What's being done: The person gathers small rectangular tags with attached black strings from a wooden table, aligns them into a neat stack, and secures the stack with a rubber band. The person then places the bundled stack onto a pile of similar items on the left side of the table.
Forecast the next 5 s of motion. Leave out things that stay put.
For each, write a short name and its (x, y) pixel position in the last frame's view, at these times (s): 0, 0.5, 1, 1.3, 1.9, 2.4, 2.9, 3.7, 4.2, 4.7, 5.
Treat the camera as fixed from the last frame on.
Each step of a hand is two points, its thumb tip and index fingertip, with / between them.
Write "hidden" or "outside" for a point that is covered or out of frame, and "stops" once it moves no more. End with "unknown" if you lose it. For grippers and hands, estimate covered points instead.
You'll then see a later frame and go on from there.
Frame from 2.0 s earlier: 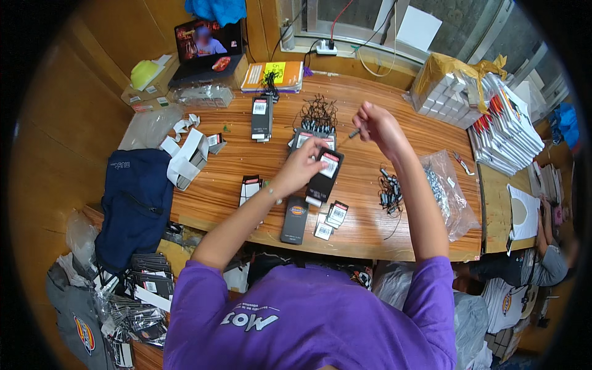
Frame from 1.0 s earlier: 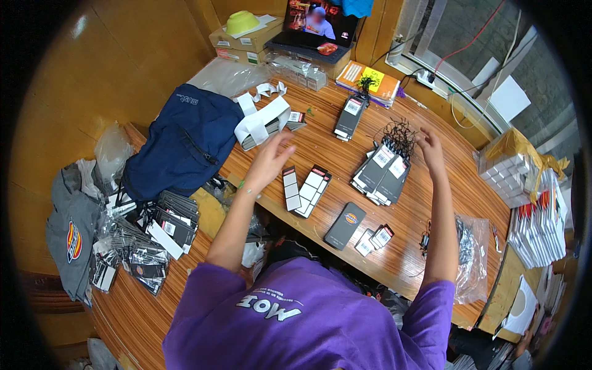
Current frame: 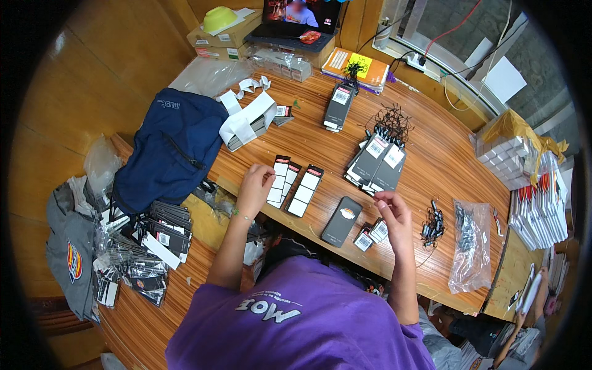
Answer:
white label strip card: (278, 179) (283, 174) (275, 166) (309, 182) (314, 183) (326, 187) (318, 203) stops
white label strip card: (290, 181) (290, 181) (268, 183) (307, 192) hidden hidden hidden hidden hidden hidden hidden
left hand: (276, 179)/(271, 168) (276, 187)/(271, 171) (271, 176)/(268, 149) (295, 189)/(300, 165) (312, 203)/(303, 187) (314, 206)/(320, 172) (357, 167)/(345, 124) (374, 156)/(368, 155) (375, 152)/(373, 151) (381, 151)/(377, 144) (384, 152)/(382, 146)
right hand: (381, 202)/(377, 197) (388, 205)/(386, 200) (411, 209)/(407, 203) (404, 210)/(400, 204) (400, 211)/(396, 206) (397, 213)/(393, 209) (406, 189)/(406, 182) (386, 160)/(383, 161) (385, 157)/(382, 156) (387, 161)/(393, 151) (398, 162)/(398, 155)

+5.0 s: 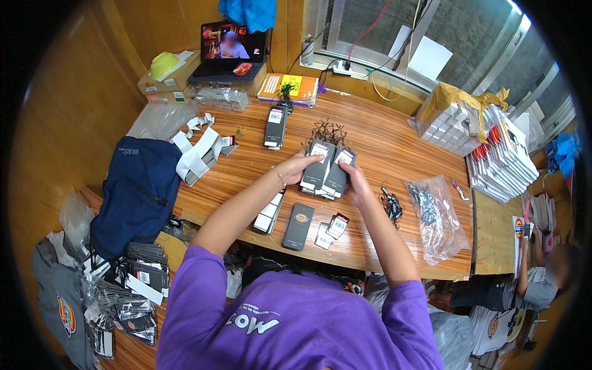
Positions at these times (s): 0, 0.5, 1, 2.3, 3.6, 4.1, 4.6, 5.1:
bunch of black tags with strings: (327, 169) (335, 168) (344, 157) (363, 162) (368, 166) (366, 161) stops
left hand: (323, 156)/(323, 151) (324, 151)/(330, 154) (307, 137)/(316, 141) (347, 164)/(356, 171) (361, 162)/(368, 164) (358, 155)/(370, 155) (341, 142)/(369, 144) (351, 143)/(371, 143)
right hand: (339, 162)/(340, 156) (355, 160)/(353, 155) (386, 151)/(375, 146) (385, 123)/(385, 130) (368, 149)/(364, 153) (368, 148)/(366, 140) (367, 153)/(364, 150) (365, 150)/(364, 142)

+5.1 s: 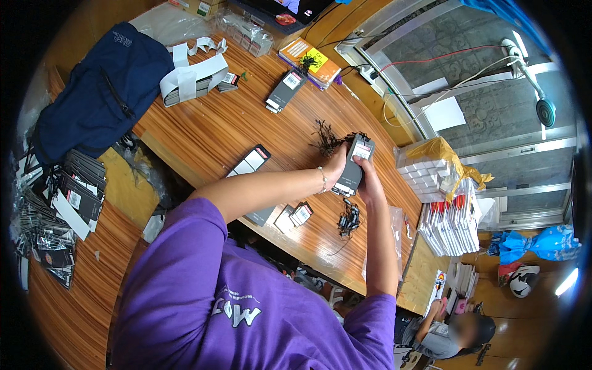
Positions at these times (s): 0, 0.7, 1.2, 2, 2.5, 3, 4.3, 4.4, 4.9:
bunch of black tags with strings: (352, 165) (363, 169) (348, 165) (328, 154) (328, 152) (330, 153) (328, 155) (329, 158) (334, 161)
left hand: (348, 143)/(364, 153) (346, 131)/(360, 157) (343, 124)/(339, 113) (320, 171)/(337, 137) (321, 169)/(339, 144) (326, 176)/(341, 145) (316, 176)/(341, 143) (317, 175)/(341, 146) (319, 175)/(343, 140)
right hand: (359, 157)/(357, 148) (379, 161)/(366, 160) (346, 170)/(359, 143) (322, 174)/(347, 139) (323, 176)/(349, 142) (323, 175)/(348, 145) (321, 177)/(344, 148) (324, 181)/(345, 152) (330, 182)/(346, 162)

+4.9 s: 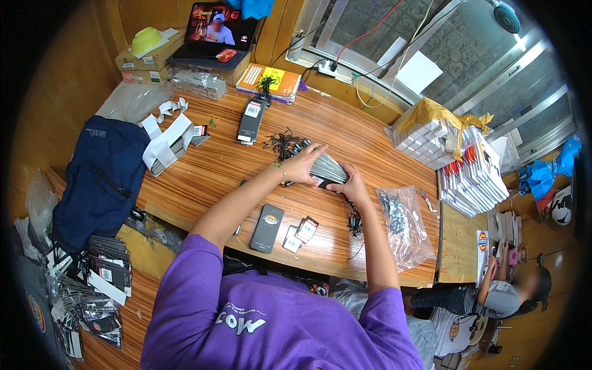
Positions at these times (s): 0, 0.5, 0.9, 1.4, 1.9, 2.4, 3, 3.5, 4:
bunch of black tags with strings: (326, 167) (323, 166) (316, 163) (311, 161) (311, 163) (336, 159) (350, 149) (360, 144) (367, 146)
left hand: (315, 186)/(326, 144) (317, 189)/(318, 139) (316, 187)/(317, 139) (308, 186)/(317, 142) (310, 185)/(318, 141) (312, 152)/(298, 110) (347, 165)/(340, 142) (346, 146)/(346, 139) (353, 145)/(356, 137)
right hand: (329, 189)/(339, 163) (326, 190)/(334, 160) (317, 186)/(327, 149) (313, 182)/(321, 143) (316, 183)/(320, 147) (329, 163)/(333, 139) (375, 147)/(350, 122) (385, 147)/(362, 113) (382, 161)/(374, 113)

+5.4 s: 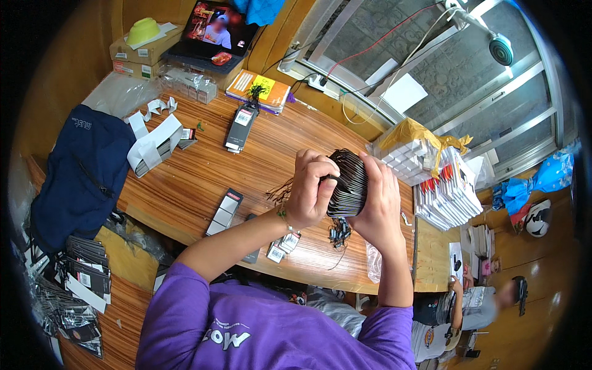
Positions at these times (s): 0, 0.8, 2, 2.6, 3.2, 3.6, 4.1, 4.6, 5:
bunch of black tags with strings: (345, 183) (342, 181) (352, 185) (351, 178) (361, 173) (366, 174) (364, 174) (364, 172) (360, 176)
left hand: (335, 180)/(333, 170) (320, 172)/(320, 163) (339, 172)/(339, 157) (334, 178)/(345, 144) (342, 152)/(343, 152) (348, 151)/(351, 146) (338, 146)/(342, 144) (334, 149)/(333, 148) (350, 164)/(344, 155)
right hand: (352, 200)/(365, 152) (346, 199)/(365, 151) (349, 207)/(353, 160) (371, 182)/(355, 152) (383, 175)/(362, 151) (389, 176)/(366, 153) (386, 176)/(366, 153) (384, 174)/(366, 149) (381, 179)/(364, 154)

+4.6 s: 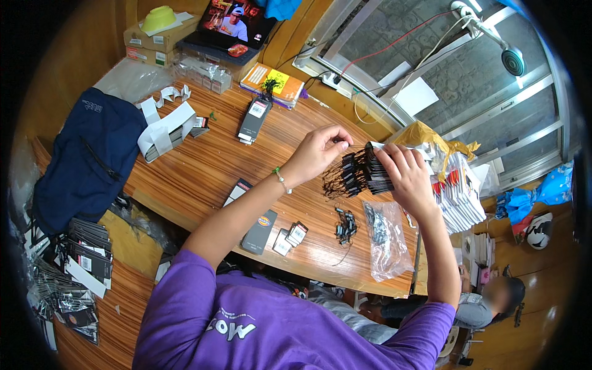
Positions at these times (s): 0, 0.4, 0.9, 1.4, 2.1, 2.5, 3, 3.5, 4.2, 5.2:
bunch of black tags with strings: (376, 169) (372, 173) (377, 173) (367, 169) (387, 151) (364, 119) (350, 122) (353, 122) (324, 159) (300, 164)
left hand: (348, 145)/(347, 144) (363, 161)/(357, 152) (365, 173)/(363, 145) (355, 212)/(356, 207) (315, 164)/(312, 153) (369, 224)/(359, 162) (323, 163)/(298, 108) (267, 102)/(292, 104) (321, 56)/(326, 75) (364, 84)/(353, 105)
right hand: (395, 173)/(380, 147) (392, 178)/(377, 152) (395, 176)/(379, 151) (389, 163)/(364, 144) (407, 156)/(389, 124) (402, 135)/(363, 89) (393, 137)/(349, 92) (391, 143)/(349, 93) (317, 182)/(318, 131) (275, 187)/(320, 138)

